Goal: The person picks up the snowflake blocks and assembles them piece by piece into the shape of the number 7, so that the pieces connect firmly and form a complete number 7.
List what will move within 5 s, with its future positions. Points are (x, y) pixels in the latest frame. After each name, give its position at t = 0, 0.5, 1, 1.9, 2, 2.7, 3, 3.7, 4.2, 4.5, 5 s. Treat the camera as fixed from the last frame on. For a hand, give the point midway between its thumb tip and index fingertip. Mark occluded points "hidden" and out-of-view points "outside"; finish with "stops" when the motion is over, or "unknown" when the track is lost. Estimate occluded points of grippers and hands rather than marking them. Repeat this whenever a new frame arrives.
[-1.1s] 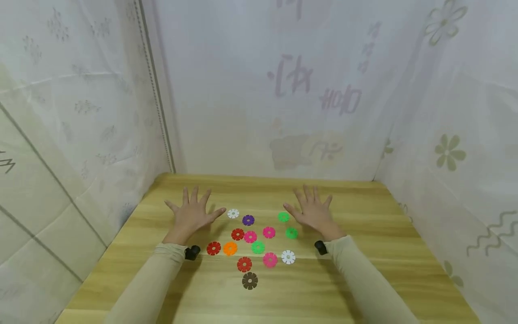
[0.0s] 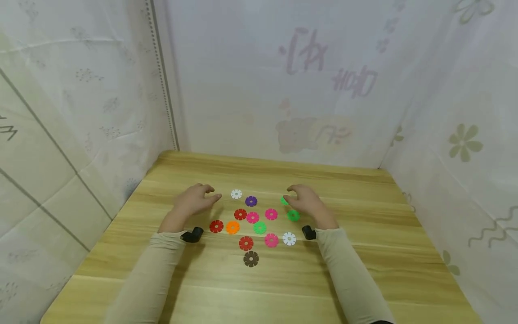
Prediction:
red snowflake block: (240, 214) (241, 214) (239, 207) (254, 180) (254, 180) (257, 182) (257, 183) (257, 184) (254, 181) (254, 185) (250, 185)
pink snowflake block: (271, 214) (271, 214) (273, 214) (268, 186) (269, 183) (268, 183) (266, 184) (264, 186) (263, 181) (263, 183) (262, 187)
left hand: (210, 194) (231, 213) (232, 213) (245, 180) (245, 180) (247, 182) (247, 184) (248, 185) (245, 181) (250, 180) (255, 188)
right hand: (279, 195) (264, 214) (265, 216) (260, 188) stops

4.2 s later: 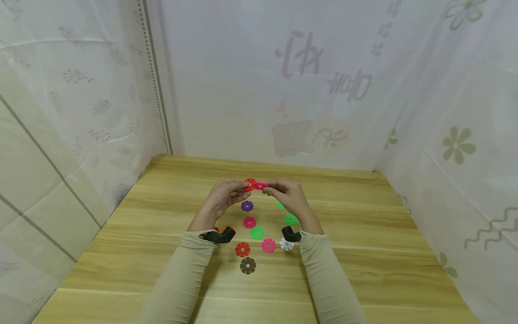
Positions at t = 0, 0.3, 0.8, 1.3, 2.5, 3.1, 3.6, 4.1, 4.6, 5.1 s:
red snowflake block: (250, 184) (250, 189) (246, 189) (243, 189) (242, 190) (242, 190) (240, 191) (238, 191) (240, 191) hidden
pink snowflake block: (260, 185) (260, 187) (258, 191) (255, 191) stops
light green snowflake block: (282, 204) (282, 204) (282, 204) (283, 204) (277, 198) (267, 192) (265, 193) (262, 192) stops
left hand: (241, 184) (246, 184) (251, 192) (249, 192) stops
right hand: (259, 189) (259, 189) (258, 192) (274, 202) (271, 196) (262, 193) (259, 192) stops

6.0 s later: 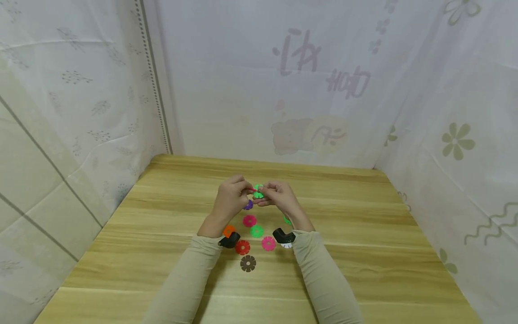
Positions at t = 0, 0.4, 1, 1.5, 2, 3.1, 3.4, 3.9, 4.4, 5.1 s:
green snowflake block: (288, 220) (288, 220) (288, 220) (288, 220) (288, 220) (289, 218) (285, 209) (277, 191) (271, 191) (268, 189)
right hand: (252, 192) (252, 192) (258, 192) (276, 186) (282, 212) (283, 216) (279, 208) (271, 193) (263, 193) (260, 192)

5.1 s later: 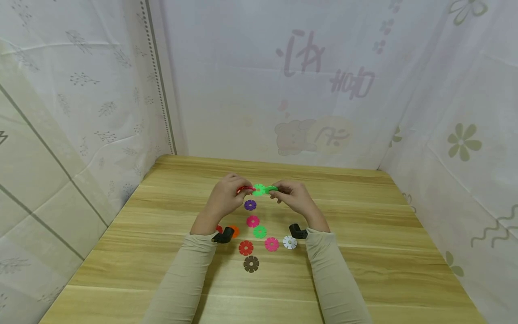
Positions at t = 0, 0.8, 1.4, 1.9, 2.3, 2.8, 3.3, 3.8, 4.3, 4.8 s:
light green snowflake block: (259, 190) (257, 190) (256, 188) (255, 188) (256, 188) (258, 189) (257, 186) (251, 190) (244, 188) (243, 187)
green snowflake block: (271, 189) (267, 188) (265, 187) (265, 187) (266, 187) (268, 186) (268, 184) (260, 189) (253, 187) (251, 185)
right hand: (263, 193) (263, 192) (260, 190) (260, 189) (260, 189) (260, 189) (263, 188) (256, 192) (276, 223) (283, 239)

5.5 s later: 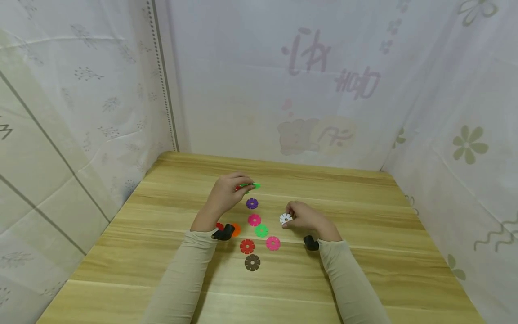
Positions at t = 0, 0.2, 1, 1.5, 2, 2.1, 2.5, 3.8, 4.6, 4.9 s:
white snowflake block: (286, 219) (286, 217) (272, 190) (269, 187) (268, 188) (266, 188) (266, 189) (262, 189) (263, 188) (266, 187)
right hand: (279, 221) (278, 218) (267, 190) (264, 187) (262, 188) (262, 189) (260, 191) (257, 190) (258, 188) (260, 186)

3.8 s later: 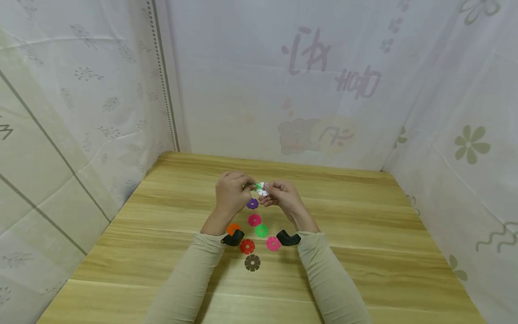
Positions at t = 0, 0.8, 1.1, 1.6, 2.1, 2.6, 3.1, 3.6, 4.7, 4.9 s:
pink snowflake block: (254, 220) (254, 220) (254, 220) (254, 220) (254, 220) (254, 220) (257, 216) (273, 186) stops
right hand: (257, 190) (258, 188) (261, 186) (263, 184) (261, 188) (247, 217) (248, 219) (263, 190) stops

